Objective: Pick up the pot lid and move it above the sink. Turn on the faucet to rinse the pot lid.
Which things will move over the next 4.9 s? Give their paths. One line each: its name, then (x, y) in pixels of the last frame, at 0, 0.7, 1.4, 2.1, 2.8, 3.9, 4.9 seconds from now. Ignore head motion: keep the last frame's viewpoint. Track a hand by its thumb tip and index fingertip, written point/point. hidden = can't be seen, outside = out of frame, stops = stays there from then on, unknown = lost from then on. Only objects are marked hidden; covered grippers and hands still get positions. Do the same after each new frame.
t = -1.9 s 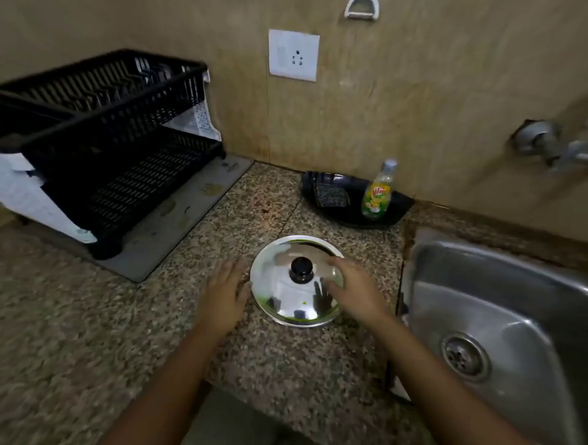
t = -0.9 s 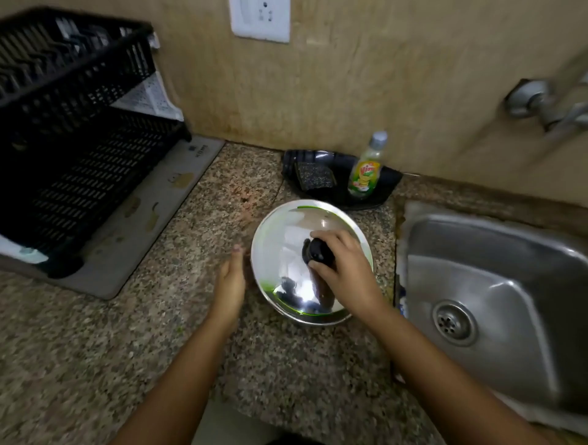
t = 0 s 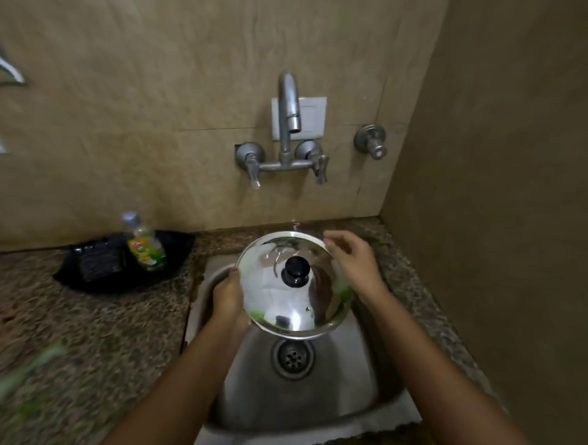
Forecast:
steel pot lid with black knob: (294, 284) (298, 263) (308, 254) (313, 248) (299, 254) (308, 265) (301, 234)
left hand: (246, 270)/(258, 267) (240, 249)/(255, 253) (253, 235)/(271, 245) (262, 233)/(276, 238) (246, 231)/(258, 238) (263, 222)/(275, 236) (247, 218)/(267, 235)
right hand: (326, 243)/(323, 237) (325, 152)/(317, 168) (329, 154)/(321, 177) (270, 248)/(266, 226) (310, 225)/(302, 210) (286, 209)/(280, 217) (326, 222)/(325, 207)

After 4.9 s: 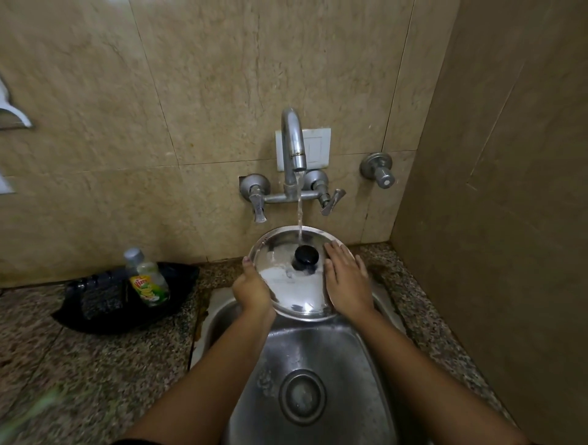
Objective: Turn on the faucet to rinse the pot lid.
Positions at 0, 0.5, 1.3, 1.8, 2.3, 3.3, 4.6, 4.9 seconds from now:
steel pot lid with black knob: (302, 273) (323, 282) (292, 282) (302, 285) (288, 285) (301, 320) (317, 295) (309, 301)
left hand: (246, 256)/(267, 272) (263, 255)/(286, 268) (236, 259)/(255, 274) (246, 252)/(261, 269) (231, 270)/(247, 287) (252, 303)/(268, 307) (255, 271)/(276, 282) (255, 275)/(271, 288)
right hand: (328, 258)/(328, 240) (277, 260)/(281, 242) (316, 308)/(297, 282) (283, 240)/(268, 243) (330, 312)/(314, 286) (329, 289)/(337, 280) (265, 292)/(259, 261) (318, 276)/(322, 248)

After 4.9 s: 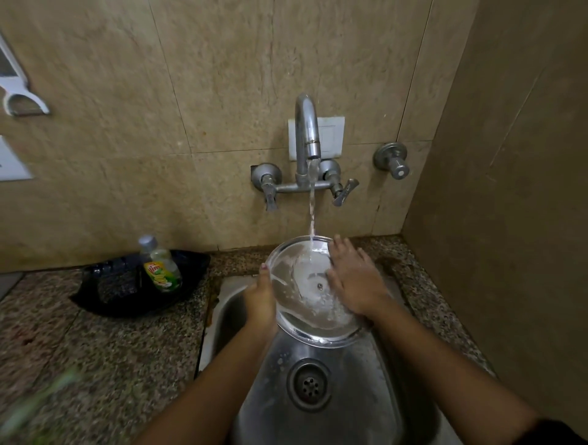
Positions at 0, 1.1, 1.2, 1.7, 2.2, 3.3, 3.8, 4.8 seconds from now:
steel pot lid with black knob: (319, 291) (312, 293) (311, 289) (310, 275) (324, 284) (323, 287) (321, 284) (314, 272)
left hand: (266, 264)/(282, 278) (286, 260)/(287, 255) (284, 257)/(285, 252) (282, 253)/(283, 251) (298, 254)/(296, 254) (296, 256)/(297, 254) (293, 252)/(295, 252) (261, 239)/(277, 257)
right hand: (329, 267)/(333, 239) (304, 227)/(307, 234) (313, 223)/(314, 229) (327, 214)/(327, 226) (308, 220)/(301, 223) (303, 221)/(298, 219) (322, 214)/(316, 211) (330, 275)/(340, 240)

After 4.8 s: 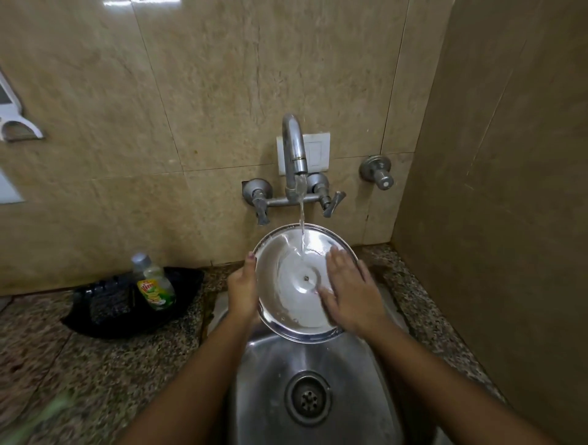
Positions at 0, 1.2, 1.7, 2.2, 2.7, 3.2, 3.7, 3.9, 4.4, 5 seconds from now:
steel pot lid with black knob: (306, 283) (314, 290) (315, 295) (315, 292) (311, 304) (302, 278) (316, 273) (322, 280) (331, 278) (303, 275)
left hand: (253, 252)/(269, 269) (272, 255)/(280, 268) (271, 254)/(276, 275) (281, 263)/(286, 271) (289, 249)/(288, 268) (245, 254)/(263, 268) (266, 251)/(284, 263) (274, 251)/(291, 266) (281, 249)/(300, 260) (253, 243)/(267, 255)
right hand: (321, 284)/(330, 250) (332, 238)/(334, 249) (303, 233)/(292, 225) (312, 230)/(302, 220) (287, 246)/(276, 233) (321, 282)/(315, 260) (275, 265)/(275, 235) (311, 236)/(329, 224) (305, 243)/(321, 222) (339, 276)/(327, 257)

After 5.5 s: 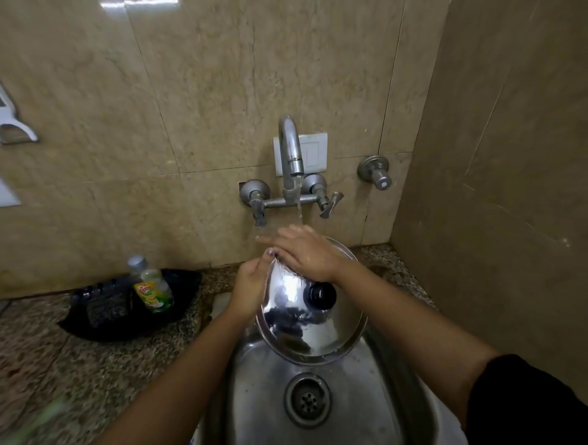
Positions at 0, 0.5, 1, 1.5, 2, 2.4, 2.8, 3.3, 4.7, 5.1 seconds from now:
steel pot lid with black knob: (311, 301) (309, 297) (291, 278) (320, 274) (335, 298) (314, 303) (313, 307) (308, 293) (320, 291) (297, 295)
left hand: (272, 248)/(283, 268) (268, 257)/(276, 271) (243, 260)/(256, 275) (264, 255)/(293, 268) (276, 264)/(299, 274) (282, 277)/(285, 281) (289, 279)/(289, 271) (280, 261)/(282, 261) (277, 268)/(287, 274) (251, 267)/(261, 277)
right hand: (274, 248)/(259, 234) (308, 234)/(300, 225) (334, 295)/(320, 262) (342, 256)/(340, 250) (287, 273)/(289, 244) (334, 271)/(340, 245) (283, 253)/(278, 251) (293, 232)/(290, 235) (284, 271)/(291, 242) (349, 284)/(335, 269)

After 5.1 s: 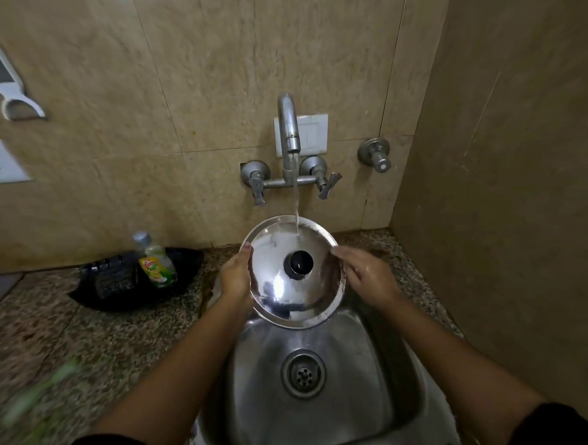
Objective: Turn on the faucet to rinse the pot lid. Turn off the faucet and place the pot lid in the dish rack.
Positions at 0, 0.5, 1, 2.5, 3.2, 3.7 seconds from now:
steel pot lid with black knob: (293, 272) (284, 267) (280, 263) outside outside outside
left hand: (249, 243)/(259, 254) (242, 228)/(250, 248) (238, 232)/(243, 258) outside outside outside
right hand: (344, 263)/(331, 248) (321, 184)/(322, 183) (310, 224)/(307, 217) outside outside outside

